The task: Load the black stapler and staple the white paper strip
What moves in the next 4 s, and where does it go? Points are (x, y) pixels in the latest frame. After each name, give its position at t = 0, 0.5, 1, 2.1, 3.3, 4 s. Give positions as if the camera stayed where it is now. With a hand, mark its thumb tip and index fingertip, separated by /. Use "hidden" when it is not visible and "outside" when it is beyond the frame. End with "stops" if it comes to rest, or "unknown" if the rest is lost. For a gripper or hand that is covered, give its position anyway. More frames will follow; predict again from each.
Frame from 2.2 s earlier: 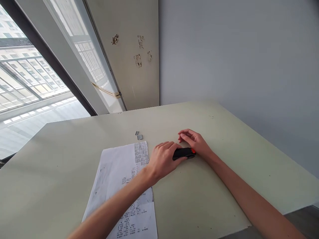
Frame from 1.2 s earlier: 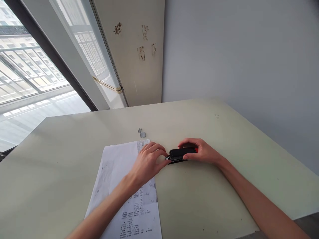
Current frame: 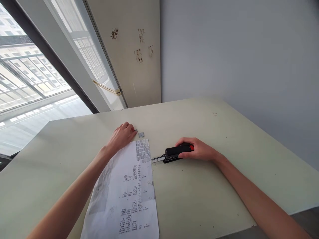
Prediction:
white printed paper: (125, 189) (125, 189) (125, 189) (125, 189) (125, 190) (133, 198)
strip of staples: (136, 131) (134, 131) (150, 151) hidden hidden hidden
left hand: (138, 131)/(134, 133) (135, 131)/(132, 132) (151, 153)/(152, 151) (152, 168)/(154, 168) (130, 140)/(127, 142) (141, 144)/(137, 151)
right hand: (178, 156)/(177, 150) (178, 155)/(177, 150) (178, 155)/(177, 150) (178, 158)/(176, 151) (176, 164)/(174, 156) (175, 164)/(173, 157)

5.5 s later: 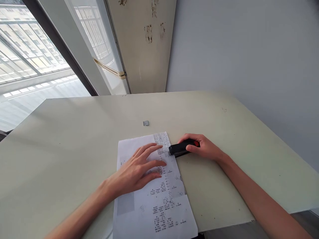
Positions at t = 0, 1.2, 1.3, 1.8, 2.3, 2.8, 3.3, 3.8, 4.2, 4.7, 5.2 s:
black stapler: (184, 147) (176, 153) (176, 153) (175, 154) (175, 154) (174, 154) (174, 154) (171, 155) (172, 154) (180, 150) (185, 127)
white printed paper: (152, 185) (148, 193) (148, 193) (148, 193) (148, 193) (148, 193) (148, 193) (148, 193) (148, 193) (148, 193) (141, 193)
left hand: (160, 175)/(167, 168) (171, 187)/(177, 167) stops
right hand: (182, 148)/(179, 146) (167, 138)/(163, 132) (167, 139)/(163, 133) (167, 141)/(164, 134) (167, 138)/(164, 134) (166, 139)/(163, 135) (166, 139)/(163, 135) (165, 143)/(161, 134) (167, 138)/(162, 130) (183, 191)/(171, 182) (155, 222)/(150, 189)

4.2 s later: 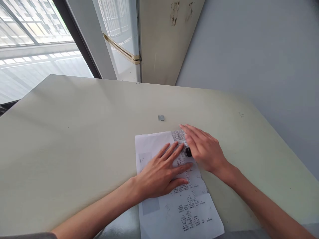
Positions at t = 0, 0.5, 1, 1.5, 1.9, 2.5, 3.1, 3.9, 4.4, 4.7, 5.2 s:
black stapler: (189, 152) (205, 151) (210, 127) (166, 120) (160, 137) (172, 143) (168, 144) (170, 141) (171, 148) (171, 153) (176, 155)
white printed paper: (173, 190) (173, 190) (160, 188) (221, 157) (245, 152) (254, 156) stops
left hand: (188, 183)/(193, 164) (187, 161)/(190, 147) (204, 131)/(203, 125) (165, 123)/(158, 116) (160, 141)/(156, 134) (169, 146)/(168, 131) (117, 110)/(124, 113) (130, 116)/(137, 124) (131, 121)/(143, 119) (135, 125)/(146, 122) (138, 125)/(148, 125)
right hand: (189, 136)/(180, 126) (205, 192)/(194, 182) (169, 217)/(167, 185) (232, 171)/(228, 153) (260, 162)/(252, 144) (212, 143)/(203, 133) (185, 134)/(176, 135) (175, 144)/(175, 141) (179, 145)/(170, 150) (179, 147)/(175, 159) (181, 148)/(179, 162)

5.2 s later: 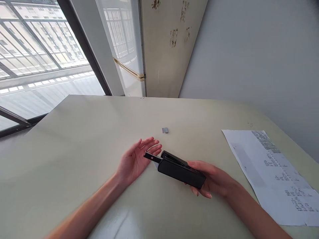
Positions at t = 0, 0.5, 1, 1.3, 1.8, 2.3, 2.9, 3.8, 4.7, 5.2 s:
black stapler: (181, 171) (189, 168) (185, 150) (187, 144) (188, 146) (188, 146) (188, 146) (188, 146) (188, 145) (174, 144)
strip of staples: (156, 165) (156, 165) (156, 165) (156, 165) (158, 163) (171, 174) (226, 166) (296, 157) stops
left hand: (144, 139)/(153, 140) (145, 142)/(151, 143) (154, 150)/(155, 150) (158, 168)/(162, 161) (158, 162)/(159, 162) (170, 174)/(172, 163) (169, 168)/(172, 161) (165, 159)/(165, 157) (159, 154)/(157, 141) (154, 150)/(149, 135)
right hand: (186, 164)/(185, 179) (193, 160)/(188, 174) (196, 152)/(186, 145) (196, 149)/(194, 140) (196, 151)/(191, 143) (178, 179)/(171, 175) (271, 140)/(269, 141) (240, 148)/(235, 144) (198, 152)/(196, 147) (181, 150)/(180, 144)

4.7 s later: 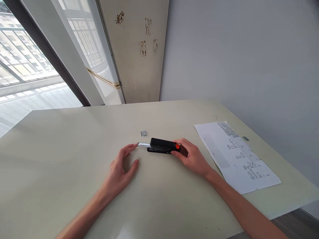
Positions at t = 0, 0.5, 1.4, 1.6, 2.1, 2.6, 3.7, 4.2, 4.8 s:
black stapler: (163, 146) (151, 147) (124, 131) stops
white printed paper: (233, 154) (233, 154) (233, 154) (229, 157) (162, 194) (117, 206) (115, 197) stops
left hand: (137, 160)/(135, 147) (131, 156)/(125, 143) (133, 162)/(136, 157) (133, 161)/(136, 156) (136, 163)/(139, 156) (126, 167)/(123, 145) (128, 161)/(130, 148) stops
right hand: (172, 151)/(171, 146) (158, 152)/(157, 146) (219, 143)/(216, 140) (236, 163)/(231, 154) (186, 201)/(177, 185) outside/(155, 224) (157, 155)/(153, 158) stops

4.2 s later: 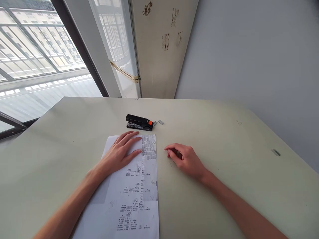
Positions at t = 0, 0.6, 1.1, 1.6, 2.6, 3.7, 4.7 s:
black stapler: (140, 123) (140, 123) (140, 123) (140, 123) (140, 124) (184, 153) (180, 152)
left hand: (140, 151)/(143, 140) (140, 150)/(143, 139) (139, 150)/(143, 138) (137, 149)/(146, 140) (138, 126)/(140, 116) (183, 155)/(180, 149) (162, 157)/(161, 155)
right hand: (169, 152)/(165, 154) (170, 151)/(165, 154) (169, 151)/(165, 154) (169, 151)/(165, 153) (169, 151)/(164, 154) (191, 131)/(186, 133) (179, 159)/(177, 152)

